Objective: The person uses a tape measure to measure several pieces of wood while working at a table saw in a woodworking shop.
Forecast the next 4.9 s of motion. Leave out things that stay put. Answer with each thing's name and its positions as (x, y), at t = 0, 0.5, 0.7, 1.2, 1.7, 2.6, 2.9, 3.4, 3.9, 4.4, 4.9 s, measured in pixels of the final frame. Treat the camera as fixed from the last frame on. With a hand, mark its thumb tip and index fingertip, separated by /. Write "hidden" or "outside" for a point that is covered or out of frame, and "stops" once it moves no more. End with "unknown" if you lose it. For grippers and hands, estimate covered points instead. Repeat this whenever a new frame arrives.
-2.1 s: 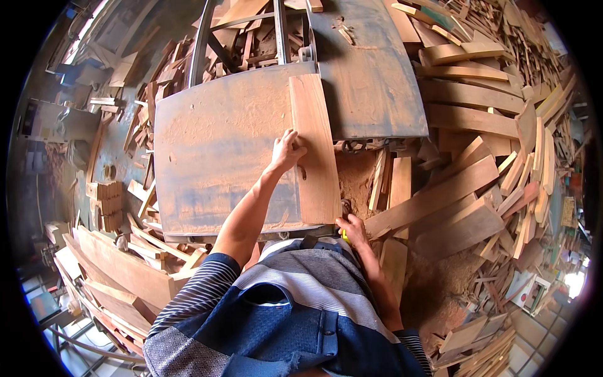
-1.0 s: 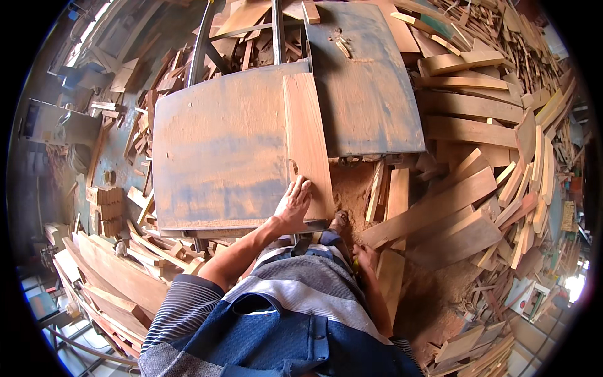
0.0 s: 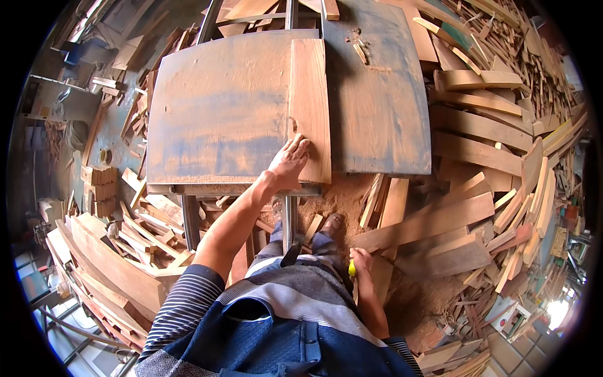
short wooden board with a knot: (309, 108) (309, 83) (311, 70) (313, 49) (310, 33) (309, 26) (309, 26) (309, 26) (309, 26) (304, 165) (300, 168)
yellow tape measure: (352, 270) (357, 263) (359, 263) (366, 269) (355, 267) (343, 298) (345, 293) (357, 260) (367, 258) (368, 265) (363, 261)
sliding saw table: (226, 111) (229, 92) (229, 80) (233, 62) (237, 47) (241, 33) (240, 42) (231, 96) (223, 146) (224, 173) (224, 173)
left hand: (298, 182)/(305, 152) (298, 155)/(306, 128) (299, 143)/(307, 116) (297, 118)/(306, 91) (298, 95)/(306, 74) (283, 76)/(276, 65) (280, 91)/(275, 83) (273, 169)/(268, 158) (272, 231)/(266, 219) (323, 211)/(302, 189) (297, 202)/(308, 190)
right hand: (351, 248)/(352, 249) (356, 242)/(356, 243) (359, 242)/(360, 243) (366, 249)/(367, 249) (358, 246)/(359, 246) (350, 280)/(350, 281) (353, 276)/(351, 279) (358, 239)/(358, 238) (364, 240)/(362, 240) (366, 245)/(363, 243) (361, 239)/(358, 240)

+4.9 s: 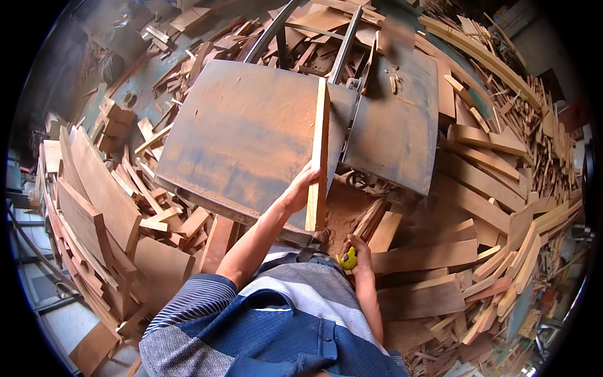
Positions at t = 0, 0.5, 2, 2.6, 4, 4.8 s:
short wooden board with a knot: (319, 153) (323, 159) (321, 166) (339, 159) (283, 201) (271, 208)
yellow tape measure: (349, 259) (339, 256) (336, 256) (344, 262) (343, 257) (345, 262)
left hand: (315, 168)/(324, 166) (315, 166)/(328, 168) (315, 182)/(323, 184) (333, 186)/(338, 179) (285, 210)/(288, 194) (278, 230)/(286, 203)
right hand: (353, 237)/(349, 238) (343, 230)/(335, 230) (341, 230)/(340, 227) (347, 239)/(345, 237) (349, 234)/(348, 236) (349, 237)/(348, 241)

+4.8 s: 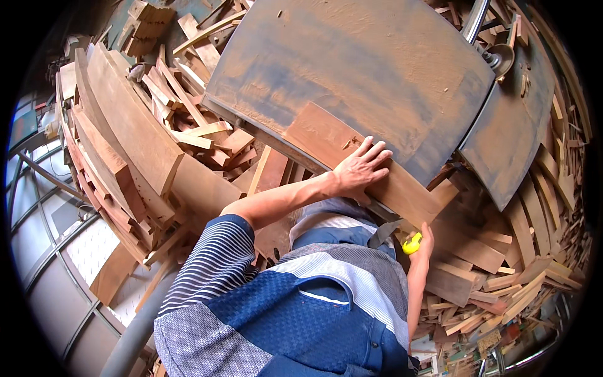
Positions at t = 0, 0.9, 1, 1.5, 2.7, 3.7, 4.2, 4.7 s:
short wooden board with a knot: (363, 167) (360, 171) (357, 168) (358, 168) (431, 98) (459, 30) (457, 15) (451, 28)
yellow tape measure: (412, 244) (407, 246) (404, 244) (406, 243) hidden (392, 261) hidden hidden
sliding saw table: (349, 75) (349, 75) (349, 75) (351, 83) (422, 19) outside outside outside
left hand: (367, 199)/(385, 170) (376, 195)/(386, 172) (369, 193)/(379, 168) (359, 199)/(377, 172) (415, 114)/(431, 87) (451, 41)/(464, 27) (453, 30)/(466, 17) (445, 45)/(457, 27)
right hand: (426, 220)/(423, 224) (425, 228)/(422, 228) (420, 225)/(417, 225) (418, 223)/(415, 223) (375, 248)/(372, 249) (403, 245)/(402, 244) (397, 256)/(397, 253) (394, 248)/(391, 247)

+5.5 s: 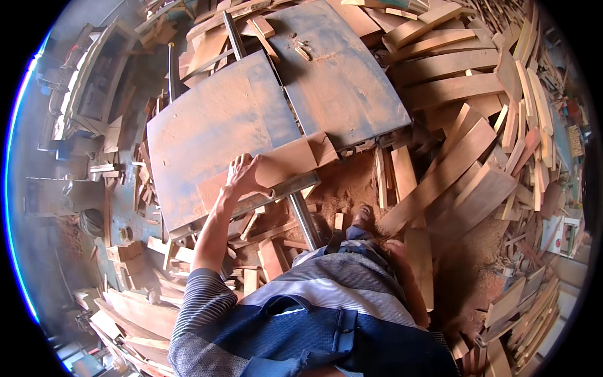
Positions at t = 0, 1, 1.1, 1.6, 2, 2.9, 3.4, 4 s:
short wooden board with a knot: (256, 173) (359, 149) (375, 160) (396, 190) (389, 214) (438, 257) (432, 356) hidden
yellow tape measure: hidden (397, 259) (400, 265) (398, 277) (394, 280) (412, 284) (398, 357) (389, 292)
sliding saw table: (221, 137) (267, 114) stops
left hand: (266, 193)/(259, 157) (340, 146)/(352, 147) (349, 142)/(361, 149) (387, 181)/(396, 180) (374, 203)/(376, 206) (385, 210)/(382, 214) (397, 213)/(394, 212) (387, 210)/(381, 208)
right hand: (386, 245)/(385, 244) (392, 240)/(388, 233) (400, 247)/(396, 240) (401, 262)/(396, 258) (403, 260)/(396, 263) (428, 274)/(422, 271) (410, 363)/(408, 359) (404, 287)/(400, 283)

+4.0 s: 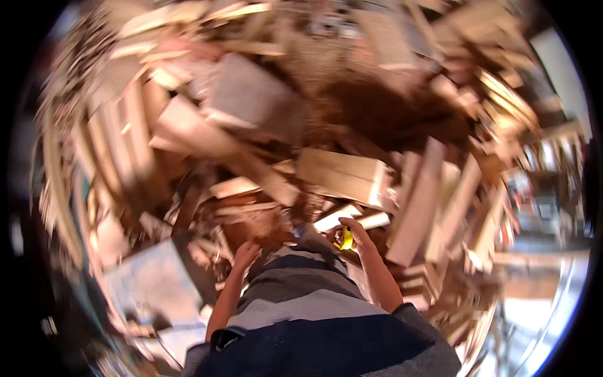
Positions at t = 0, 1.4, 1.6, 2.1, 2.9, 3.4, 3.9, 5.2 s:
yellow tape measure: (346, 238) (277, 223) (269, 223) (243, 225) (325, 247) hidden hidden (355, 244)
long wooden plank: (224, 151) (224, 151) (224, 151) (224, 151) (224, 151) (221, 142) (218, 145) (242, 224)
left hand: (257, 245)/(256, 251) (261, 215)/(265, 207) (251, 221)/(257, 211) (213, 211)/(219, 213) (198, 196)/(195, 194) (182, 120)/(172, 113) (183, 113)/(175, 108) (218, 248)/(196, 223)
right hand: (341, 220)/(338, 223) (252, 217)/(249, 203) (238, 220)/(241, 205) (230, 222)/(233, 218) (312, 234)/(312, 239) (332, 274)/(332, 278) (323, 283)/(321, 288) (349, 231)/(348, 234)

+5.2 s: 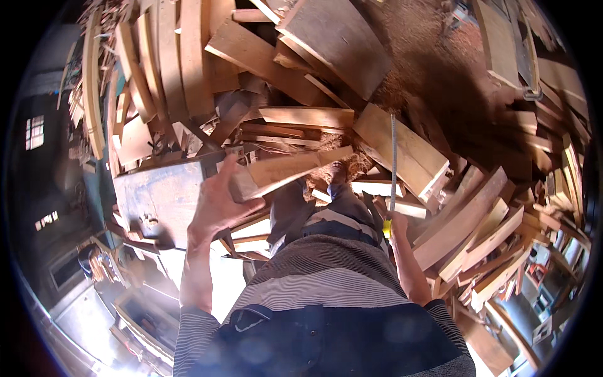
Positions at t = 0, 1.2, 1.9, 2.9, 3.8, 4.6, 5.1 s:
yellow tape measure: (388, 228) (393, 199) (391, 191) (386, 184) hidden hidden hidden
long wooden plank: (287, 170) (254, 220) (249, 235) (281, 234) (288, 214) (309, 144) (310, 130)
left hand: (258, 199)/(239, 164) (244, 274)/(217, 251) (247, 274)/(225, 269) (284, 287)/(265, 271) (283, 252)/(268, 237) (347, 133)/(338, 115) (373, 100)/(366, 84)
right hand: (388, 212)/(386, 215) (388, 184)/(386, 186) (381, 180)/(381, 183) (374, 170)/(373, 174) (366, 175)/(366, 177) (372, 157)/(371, 165) (373, 154)/(371, 161)

